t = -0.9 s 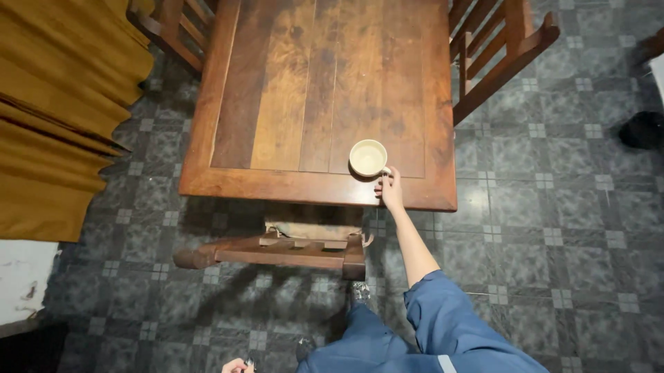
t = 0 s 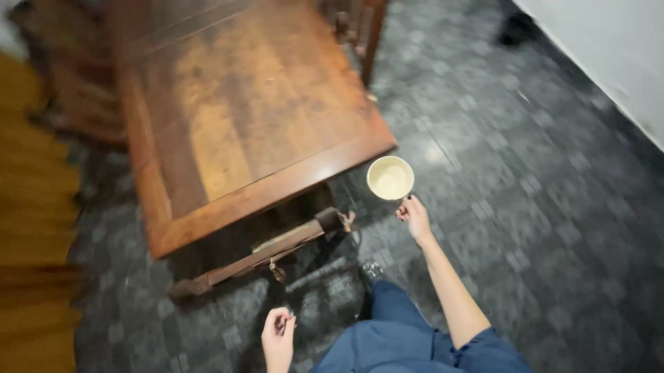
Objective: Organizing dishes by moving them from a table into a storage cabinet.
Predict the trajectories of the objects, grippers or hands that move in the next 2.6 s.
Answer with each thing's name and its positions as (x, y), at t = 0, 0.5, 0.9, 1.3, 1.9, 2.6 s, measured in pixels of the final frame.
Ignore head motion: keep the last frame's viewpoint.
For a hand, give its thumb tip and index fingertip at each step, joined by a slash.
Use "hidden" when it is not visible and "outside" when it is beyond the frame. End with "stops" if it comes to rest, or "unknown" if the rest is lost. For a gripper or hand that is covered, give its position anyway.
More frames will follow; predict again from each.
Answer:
cream ceramic mug: (390, 178) outside outside outside outside outside
left hand: (294, 318)/(288, 318) (415, 346)/(414, 345) outside outside unknown
right hand: (406, 199)/(400, 204) outside outside outside outside outside

